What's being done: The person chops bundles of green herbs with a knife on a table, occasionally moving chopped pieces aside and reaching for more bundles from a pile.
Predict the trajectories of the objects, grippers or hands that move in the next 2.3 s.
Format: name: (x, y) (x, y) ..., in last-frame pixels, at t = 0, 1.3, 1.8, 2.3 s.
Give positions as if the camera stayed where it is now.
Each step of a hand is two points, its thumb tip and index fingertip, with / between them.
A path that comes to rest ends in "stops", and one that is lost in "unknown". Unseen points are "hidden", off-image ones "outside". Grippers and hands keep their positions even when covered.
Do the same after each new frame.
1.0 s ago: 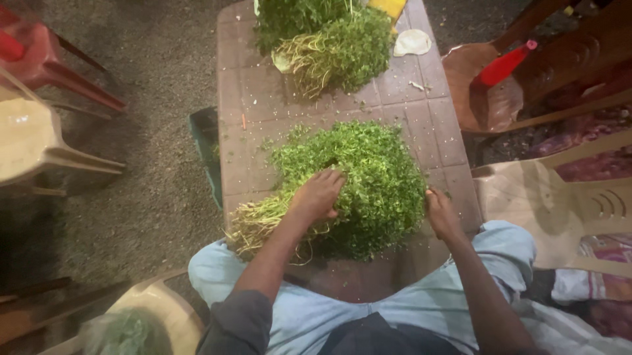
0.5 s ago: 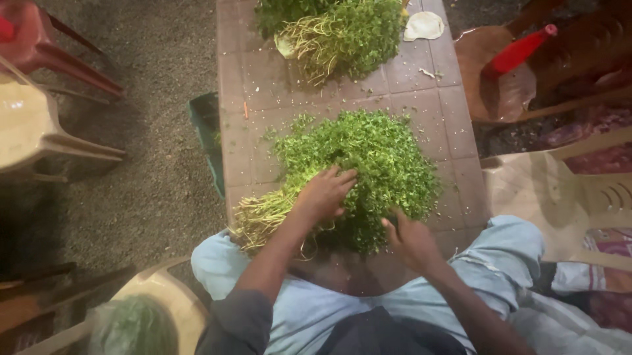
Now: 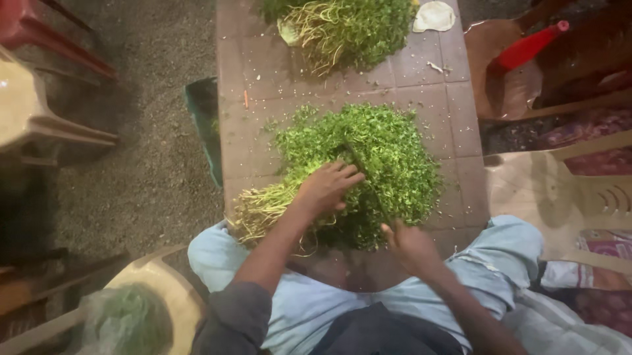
long kitchen knife: (367, 189) (360, 185) (355, 187) (343, 166)
left hand: (341, 207)/(362, 175) (346, 210)/(351, 183) (342, 204)/(348, 186) (343, 192)/(349, 172)
right hand: (387, 227)/(396, 221) (375, 212)/(387, 209) (359, 208)/(371, 205) (363, 207)/(373, 202)

